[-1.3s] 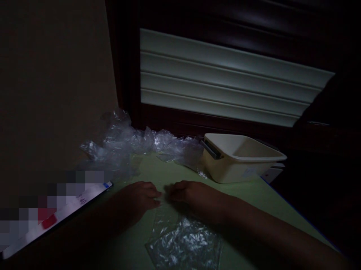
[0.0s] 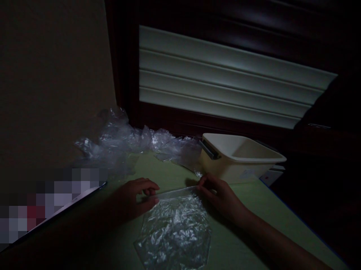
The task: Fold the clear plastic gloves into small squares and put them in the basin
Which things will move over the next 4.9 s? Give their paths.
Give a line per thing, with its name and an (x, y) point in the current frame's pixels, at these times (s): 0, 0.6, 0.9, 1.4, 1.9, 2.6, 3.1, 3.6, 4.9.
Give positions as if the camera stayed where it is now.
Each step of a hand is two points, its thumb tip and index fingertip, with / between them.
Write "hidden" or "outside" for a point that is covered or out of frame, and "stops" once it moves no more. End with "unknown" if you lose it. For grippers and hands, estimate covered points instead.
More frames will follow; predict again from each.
clear plastic glove: (175, 227) (173, 227) (173, 225) (174, 225) (170, 225) (170, 226) (176, 223) (174, 220) (173, 211)
left hand: (154, 197)/(157, 193) (153, 195)/(152, 202) (151, 196)/(157, 198) (148, 197)/(154, 206) (147, 197)/(152, 204) (144, 215)/(160, 216) (148, 213)/(155, 220) (148, 204)/(150, 216) (149, 204)/(155, 202)
right hand: (197, 187)/(199, 191) (197, 198)/(194, 186) (199, 196)/(198, 196) (207, 195)/(193, 186) (198, 222)/(189, 228) (184, 213)/(166, 199) (211, 203)/(195, 199) (193, 198)/(192, 197) (192, 200)/(189, 189)

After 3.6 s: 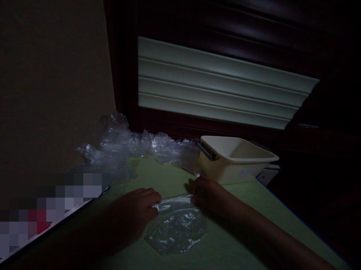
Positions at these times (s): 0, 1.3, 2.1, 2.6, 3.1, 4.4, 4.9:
clear plastic glove: (177, 221) (176, 212) (174, 218) (173, 217) (174, 221) (176, 217) (163, 210)
left hand: (151, 206)/(153, 218) (152, 206)/(158, 204) (155, 207)/(158, 217) (168, 212)/(159, 225) (163, 232)/(171, 221) outside/(160, 227) outside/(157, 231)
right hand: (194, 199)/(193, 197) (193, 201)/(190, 190) (197, 217)/(182, 194) (187, 237)/(172, 221) (188, 248)/(171, 231) (196, 235)/(193, 203) (180, 239)/(165, 219)

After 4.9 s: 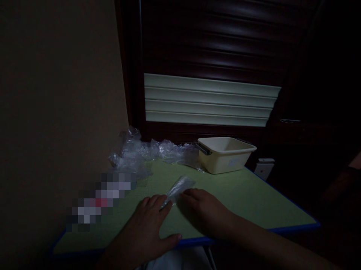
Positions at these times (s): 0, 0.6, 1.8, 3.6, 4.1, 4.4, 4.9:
clear plastic glove: (177, 191) (183, 194) (183, 187) (188, 192) (187, 192) (187, 195) (187, 189)
left hand: (175, 238)/(175, 205) (171, 207)/(184, 204) (178, 198)/(185, 199) (173, 200)/(187, 186) (175, 196)/(186, 194) (175, 198)/(184, 197) (176, 194)/(180, 197)
right hand: (191, 208)/(180, 198) (193, 200)/(185, 200) (195, 199)/(189, 195) (197, 201)/(192, 202) (198, 194)/(189, 196) (200, 205)/(187, 193) (192, 196)/(187, 198)

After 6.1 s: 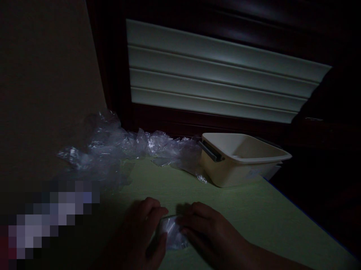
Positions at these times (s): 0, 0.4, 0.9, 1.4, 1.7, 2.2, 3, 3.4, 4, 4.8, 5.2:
clear plastic glove: (173, 232) (174, 232) (179, 243) (179, 245) (181, 251) (181, 242) (181, 232) (251, 142) (233, 148) (230, 153) (229, 153)
left hand: (157, 226)/(170, 218) (160, 231)/(168, 228) (165, 234)/(176, 228) (164, 238)/(162, 239) (167, 249)/(168, 249) (170, 240)/(166, 238) (172, 228)/(167, 237) (204, 174)/(204, 185) (242, 156)/(242, 161) unknown
right hand: (181, 229)/(173, 232) (183, 229)/(174, 230) (186, 227)/(177, 221) (190, 249)/(174, 214) (184, 240)/(173, 227) (188, 231)/(188, 236) (183, 222)/(185, 228) (262, 140)/(253, 144) (236, 143)/(233, 141) (231, 151)/(228, 152) (228, 147)/(225, 149)

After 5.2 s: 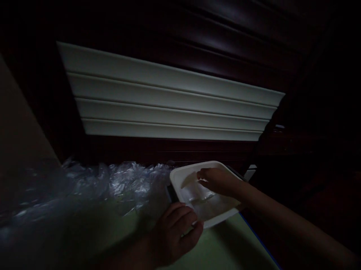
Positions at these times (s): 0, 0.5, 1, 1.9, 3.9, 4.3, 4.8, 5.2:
clear plastic glove: hidden hidden (32, 255) (70, 252) outside outside outside outside
left hand: (197, 227)/(205, 228) (151, 247)/(157, 243) outside/(13, 246) outside/(73, 246) outside/(85, 255) outside/(89, 251) (43, 264)/(83, 251) unknown
right hand: (200, 181)/(198, 182) (147, 198)/(145, 196) (69, 243)/(62, 223) (94, 215)/(104, 220) outside (108, 259)/(129, 248) (133, 229)/(147, 221) (137, 242)/(136, 225)

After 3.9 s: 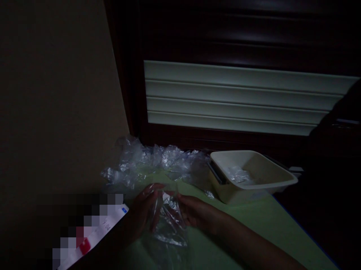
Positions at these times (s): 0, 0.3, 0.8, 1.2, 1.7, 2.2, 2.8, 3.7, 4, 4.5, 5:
clear plastic glove: (166, 224) (171, 220) (185, 224) (175, 225) (178, 234) (185, 235) stops
left hand: (160, 189)/(163, 188) (158, 190)/(165, 187) (153, 181)/(163, 186) unknown
right hand: (176, 194)/(170, 207) (187, 185)/(193, 187) (200, 173)/(202, 175) (188, 194)/(186, 183) (174, 221)/(175, 197) (196, 218)/(189, 194) (207, 232)/(199, 204) outside outside outside outside

